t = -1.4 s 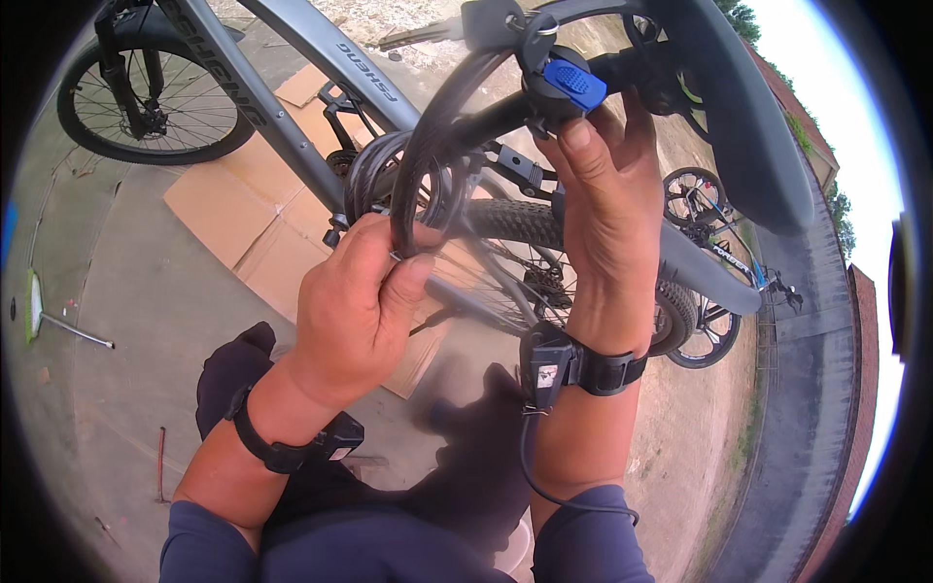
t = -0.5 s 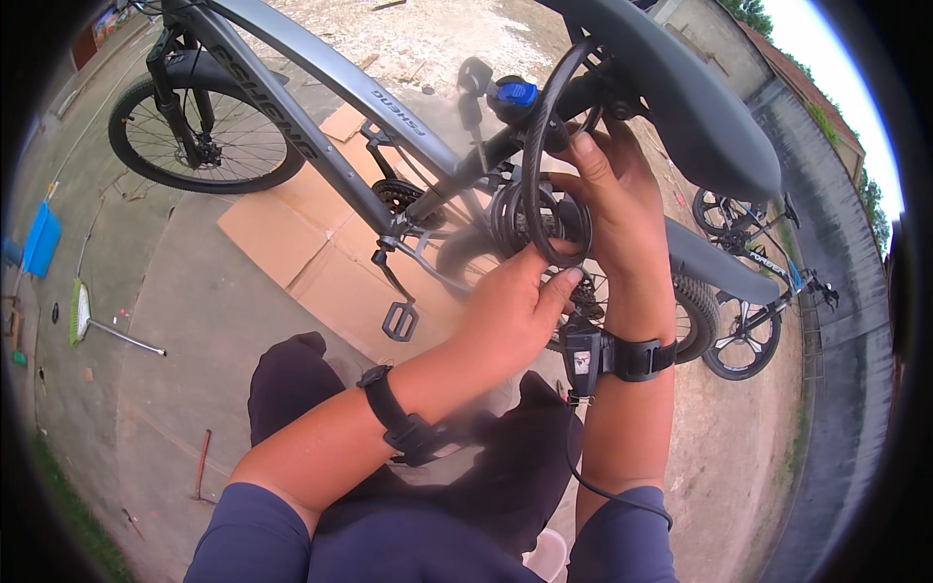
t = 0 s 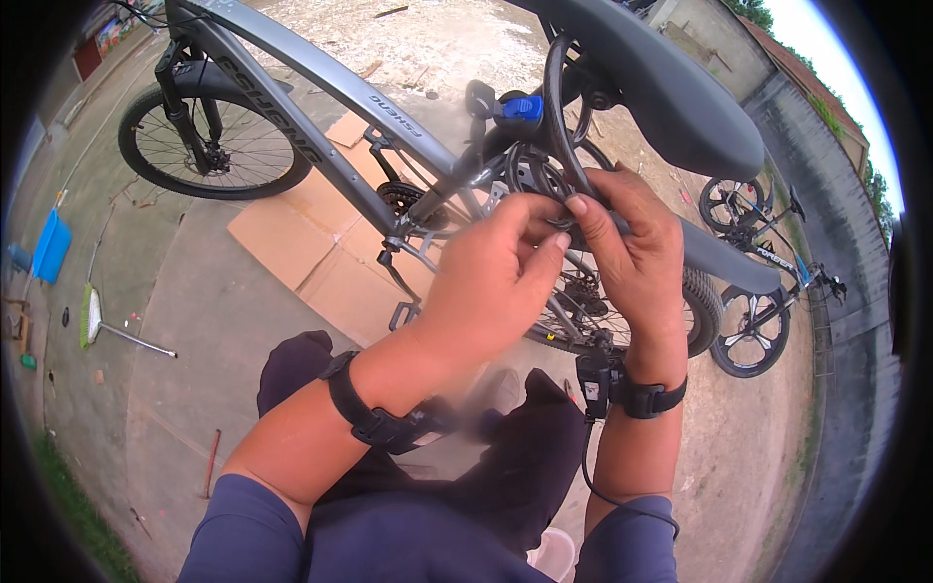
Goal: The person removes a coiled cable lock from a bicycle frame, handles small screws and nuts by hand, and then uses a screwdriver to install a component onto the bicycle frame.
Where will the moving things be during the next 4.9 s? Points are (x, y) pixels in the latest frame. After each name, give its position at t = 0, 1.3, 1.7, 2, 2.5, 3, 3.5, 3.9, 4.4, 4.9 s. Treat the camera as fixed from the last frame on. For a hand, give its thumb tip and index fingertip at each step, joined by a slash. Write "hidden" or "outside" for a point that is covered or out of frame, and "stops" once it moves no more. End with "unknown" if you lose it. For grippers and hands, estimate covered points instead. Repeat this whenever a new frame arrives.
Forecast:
black coiled cable lock with blue cap: (551, 153) (584, 124) (588, 123) (590, 119) (591, 114) (591, 117) (589, 120) (587, 124) (586, 128) (587, 133)
left hand: (564, 238)/(548, 216) (533, 125)/(527, 148) (550, 120)/(540, 138) (553, 101)/(550, 118) (556, 67)/(566, 98) (566, 92)/(570, 109) (558, 118)/(562, 130) (565, 118)/(566, 127) (554, 116)/(556, 127) (549, 115)/(556, 127)
right hand: (573, 203)/(579, 182) (617, 142)/(630, 106) (621, 161)/(635, 108) (611, 156)/(634, 105) (611, 153)/(634, 110) (610, 155)/(641, 113) (606, 156)/(640, 114) (630, 153)/(644, 120) (650, 151)/(632, 131) (618, 142)/(613, 125)

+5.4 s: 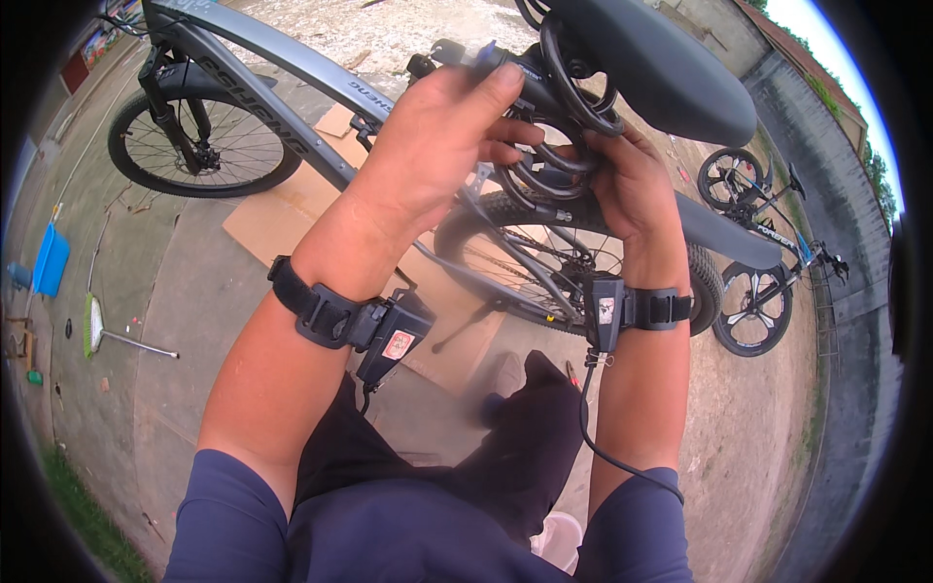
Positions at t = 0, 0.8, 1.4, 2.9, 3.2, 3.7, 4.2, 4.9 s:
black coiled cable lock with blue cap: (557, 134) (542, 136) (513, 218) (391, 271) (432, 270) (442, 243) (427, 241) (419, 237)
left hand: (519, 69)/(524, 87) (528, 139)/(516, 109) (479, 248)/(450, 258) (338, 246)/(334, 279) (401, 264)/(396, 281) (403, 268)/(418, 266) (400, 247)/(401, 264) (395, 245)/(382, 246)
right hand: (590, 128)/(574, 110) (542, 169)/(542, 151) (580, 117)/(532, 130) (640, 69)/(638, 58) (626, 54)/(607, 39) (612, 36)/(569, 20) (625, 36)/(583, 21) (639, 68)/(614, 42)

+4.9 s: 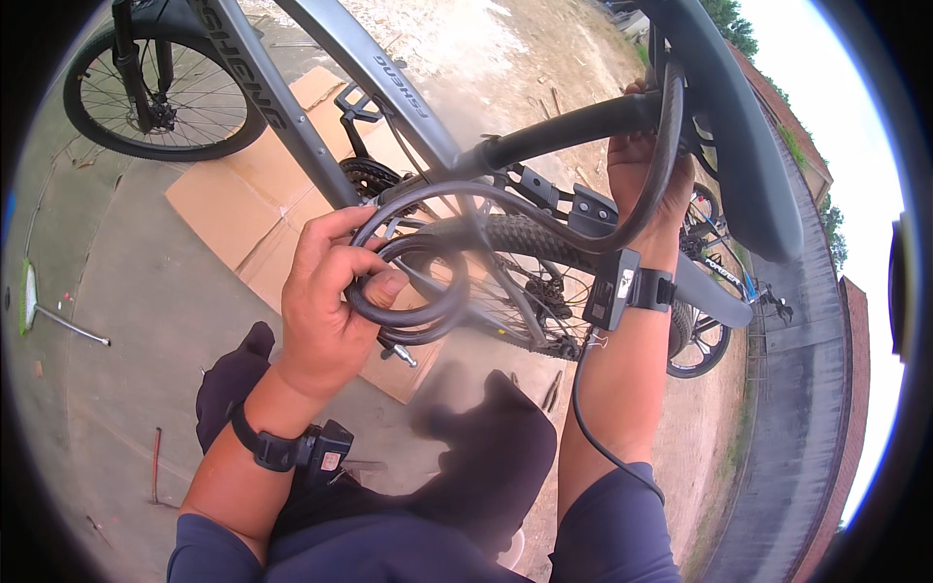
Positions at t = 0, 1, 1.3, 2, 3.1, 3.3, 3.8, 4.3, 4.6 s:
black coiled cable lock with blue cap: (423, 262) (550, 188) (528, 180) (433, 314) (574, 188) (517, 201) (594, 124) (553, 177) (567, 183)
left hand: (404, 275)/(382, 271) (544, 161)/(514, 166) (514, 117)/(494, 151) (391, 309)/(456, 318) (585, 178)/(618, 149) (549, 152)/(511, 132) (520, 79)/(524, 112) (492, 124)/(489, 108) (505, 272)/(551, 241)
right hand: (677, 126)/(659, 92) (669, 147)/(673, 133) (684, 196)/(684, 192) (652, 201)/(648, 172) (662, 135)/(643, 128) (654, 130)/(630, 129) (652, 159)/(634, 147) (628, 171)/(621, 143) (633, 175)/(625, 145)

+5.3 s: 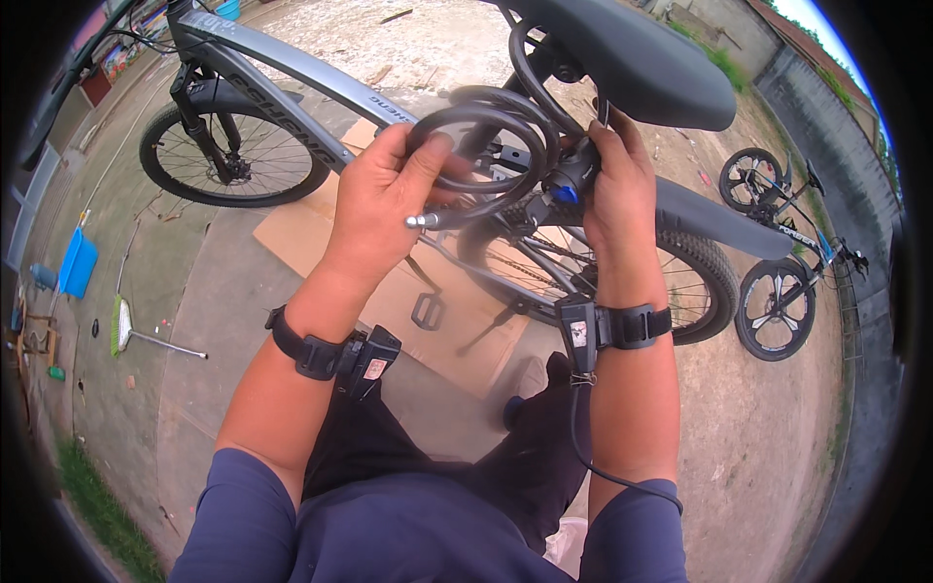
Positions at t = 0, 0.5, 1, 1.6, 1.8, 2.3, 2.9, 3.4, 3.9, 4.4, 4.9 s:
black coiled cable lock with blue cap: (503, 149) (513, 137) (525, 154) (538, 141) (515, 140) (538, 146) (504, 174) (444, 189) (553, 273) (503, 107) (553, 117)
left hand: (447, 141)/(452, 141) (444, 134)/(461, 145) (491, 254)/(497, 207) (519, 189)/(530, 96) (512, 193)/(486, 91) (507, 182)/(529, 118) (481, 196)/(480, 167) (409, 158)/(446, 190) (538, 216)/(577, 273) (339, 122)/(502, 133) (508, 186)/(491, 104)
right hand: (596, 126)/(591, 106) (596, 125)/(569, 112) (610, 122)/(582, 118) (610, 121)/(583, 123) (612, 122)/(575, 131) (614, 121)/(578, 133) (606, 123)/(588, 115) (593, 128)/(601, 100) (591, 126)/(595, 101) (593, 113)/(593, 92) (609, 107)/(595, 86)

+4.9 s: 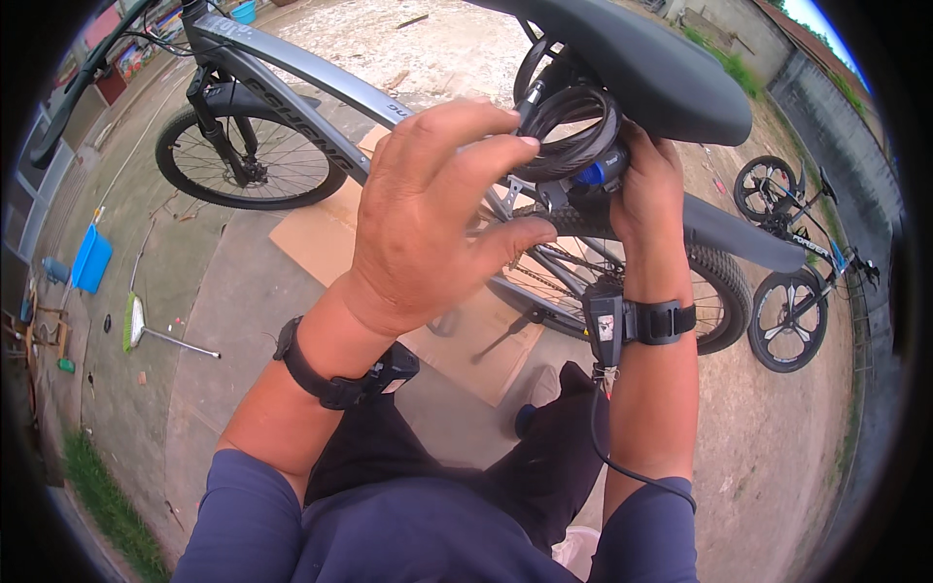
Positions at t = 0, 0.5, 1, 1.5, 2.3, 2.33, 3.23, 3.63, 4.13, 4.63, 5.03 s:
black coiled cable lock with blue cap: (569, 128) (577, 116) (491, 151) (491, 151) (536, 114) (537, 113) (544, 101) (525, 96) (505, 185) (370, 165) (539, 64)
left hand: (525, 198)/(508, 116) (552, 140)/(547, 118) (411, 165)/(421, 159) (427, 99)/(451, 101) (527, 138)/(507, 114) (531, 138)/(509, 114) (517, 97)/(490, 91) (522, 50)/(512, 58) (465, 224)/(475, 203) (345, 160)/(463, 107) outside
right hand: (624, 117)/(610, 95) (612, 117)/(612, 102) (604, 87)/(596, 87) (614, 77)/(609, 72) (557, 95)/(551, 96) (556, 97)/(553, 97) (554, 110)/(550, 108) (551, 152)/(572, 116) (560, 142)/(584, 103) (571, 147)/(582, 118) (574, 148)/(585, 112)

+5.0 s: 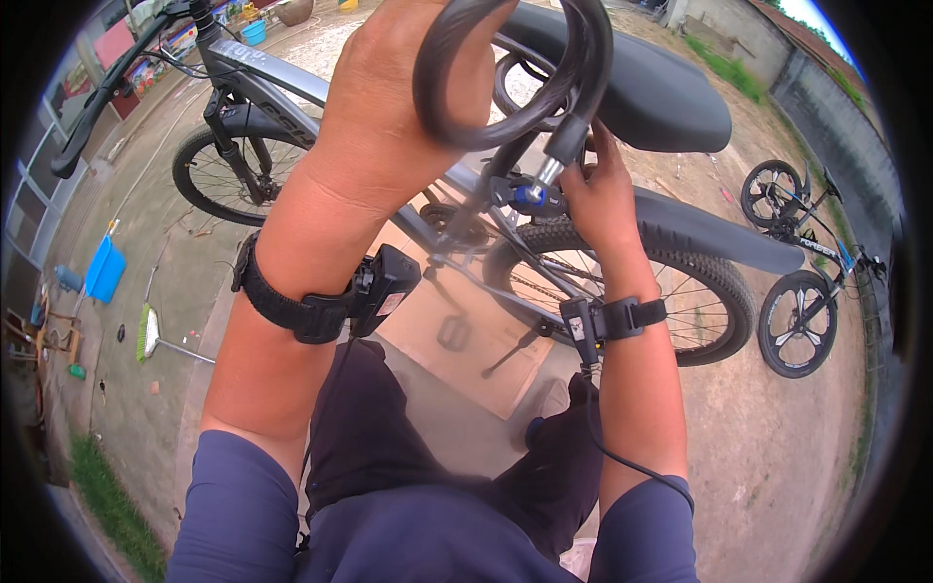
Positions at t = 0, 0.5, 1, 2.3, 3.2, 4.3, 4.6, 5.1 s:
black coiled cable lock with blue cap: (532, 87) (433, 113) (490, 71) (506, 120) (521, 129) (479, 152) (481, 191) (405, 129)
left hand: (471, 13)/outside (460, 168)/(455, 153) (449, 36)/(464, 72) (444, 128)/(457, 110) (491, 143)/(567, 187) (427, 162)/(438, 114) (433, 236)/(442, 220) (384, 161)/(366, 169)
right hand: (573, 165)/(582, 129) (570, 161)/(577, 122) (577, 157)/(579, 132) (600, 143)/(598, 130) (593, 148)/(593, 127) (619, 159)/(610, 145) (617, 158)/(610, 144) (606, 158)/(600, 139)

